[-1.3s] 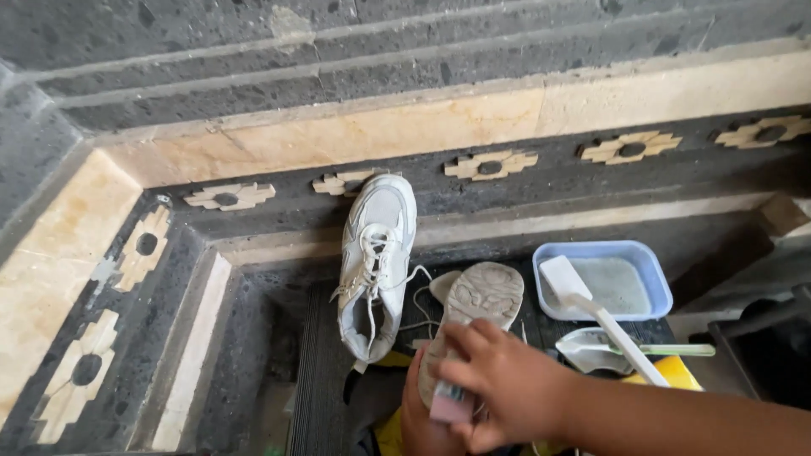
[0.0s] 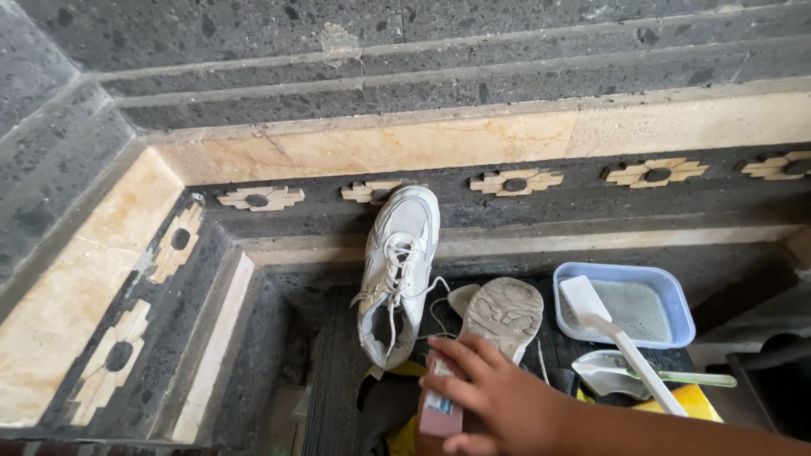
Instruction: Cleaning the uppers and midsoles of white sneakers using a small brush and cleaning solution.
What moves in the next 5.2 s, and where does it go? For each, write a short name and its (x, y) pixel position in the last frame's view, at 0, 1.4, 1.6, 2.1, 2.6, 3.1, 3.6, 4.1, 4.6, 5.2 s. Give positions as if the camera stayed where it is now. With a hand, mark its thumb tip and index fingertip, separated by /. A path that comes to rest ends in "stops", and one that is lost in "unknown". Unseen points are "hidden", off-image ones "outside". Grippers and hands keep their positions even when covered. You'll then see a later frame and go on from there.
white sneaker: (488, 345) (466, 356) (468, 364) (482, 367) (490, 364) (504, 368) (496, 318) (474, 302) (485, 338) (473, 326)
small pink brush with black bristles: (441, 398) (488, 361) (484, 346) (494, 299) (514, 329) (565, 378) (558, 280) (570, 272) (540, 302) (559, 323)
left hand: (501, 417)/(438, 365) (506, 436)/(488, 420) (506, 438)/(488, 421) (517, 451)/(504, 422) outside/(441, 378) (497, 394)/(468, 390) (467, 305)/(490, 298) (430, 317)/(449, 296) (457, 364)/(405, 378) (442, 329)/(402, 308)
right hand: (445, 441)/(422, 379) (493, 405)/(467, 355) (490, 385)/(464, 330) (491, 330)/(480, 280) (511, 364)/(499, 311) (556, 433)/(554, 352) (525, 330)/(531, 279) (558, 310)/(554, 246) (541, 320)/(532, 277) (564, 302)/(543, 310)

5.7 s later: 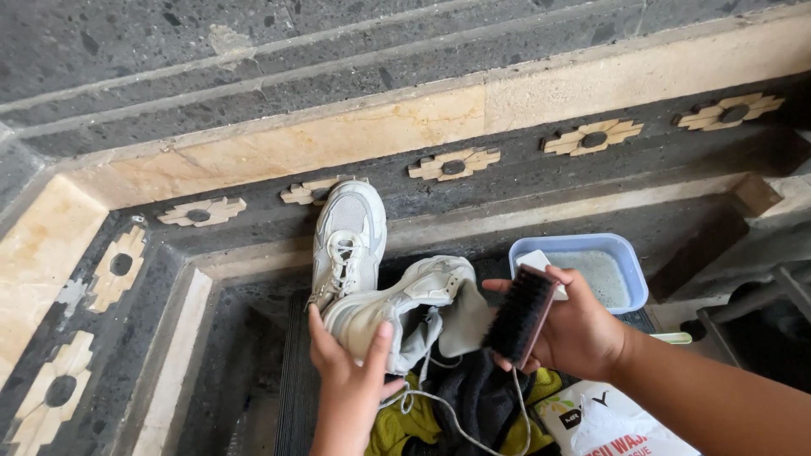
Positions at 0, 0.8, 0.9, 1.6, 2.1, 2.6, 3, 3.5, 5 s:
white sneaker: (403, 310) (422, 317) (432, 317) (446, 320) (452, 315) (443, 314) (444, 320) (440, 330) (441, 327)
small pink brush with black bristles: (522, 317) (537, 299) (532, 300) (511, 310) (459, 378) (475, 359) (472, 353) (479, 365) (477, 359)
left hand: (383, 320)/(311, 301) (403, 340)/(374, 313) (414, 347)/(384, 317) (454, 373)/(418, 333) (418, 341)/(414, 322) (419, 344)/(413, 320) (466, 379)/(411, 319) (441, 372)/(413, 328) (457, 375)/(429, 330)
right hand: (550, 267)/(480, 291) (576, 256)/(487, 287) (571, 260)/(486, 294) (538, 269)/(468, 310) (450, 397)/(441, 346) (468, 384)/(454, 324) (465, 363)/(450, 336) (477, 384)/(450, 336) (473, 379)/(469, 351)

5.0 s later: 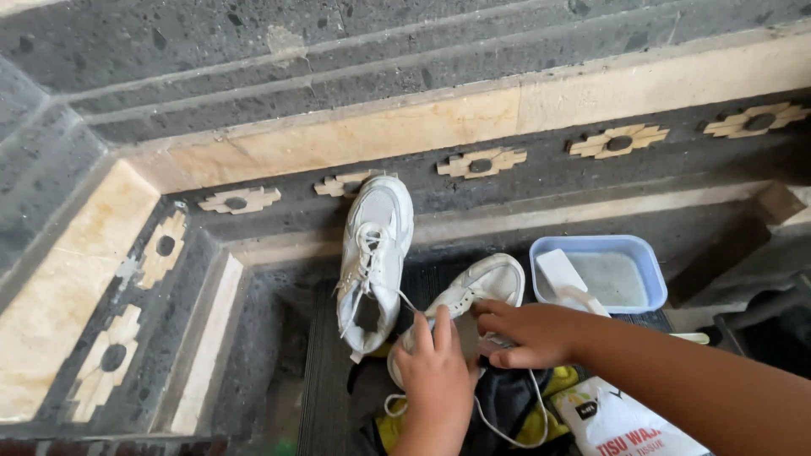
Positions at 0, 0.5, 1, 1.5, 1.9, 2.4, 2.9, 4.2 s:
white sneaker: (459, 314) (462, 332) (458, 335) (463, 340) (475, 335) (463, 276) (487, 288) (471, 325)
small pink brush with black bristles: (494, 345) (517, 330) (542, 268) (575, 263) (532, 282) (507, 319) (525, 231) (524, 261)
left hand: (473, 360)/(447, 317) (487, 410)/(429, 347) (479, 394)/(467, 375) (438, 356)/(422, 340) (464, 367)/(441, 317) (465, 336)/(437, 296) (478, 355)/(459, 313) (457, 258)/(472, 260)
right hand: (491, 362)/(486, 338) (517, 342)/(491, 325) (550, 287)/(553, 239) (635, 239)/(555, 247) (561, 265)/(531, 247) (510, 326)/(507, 313) (533, 217)/(531, 216) (519, 299)/(521, 236)

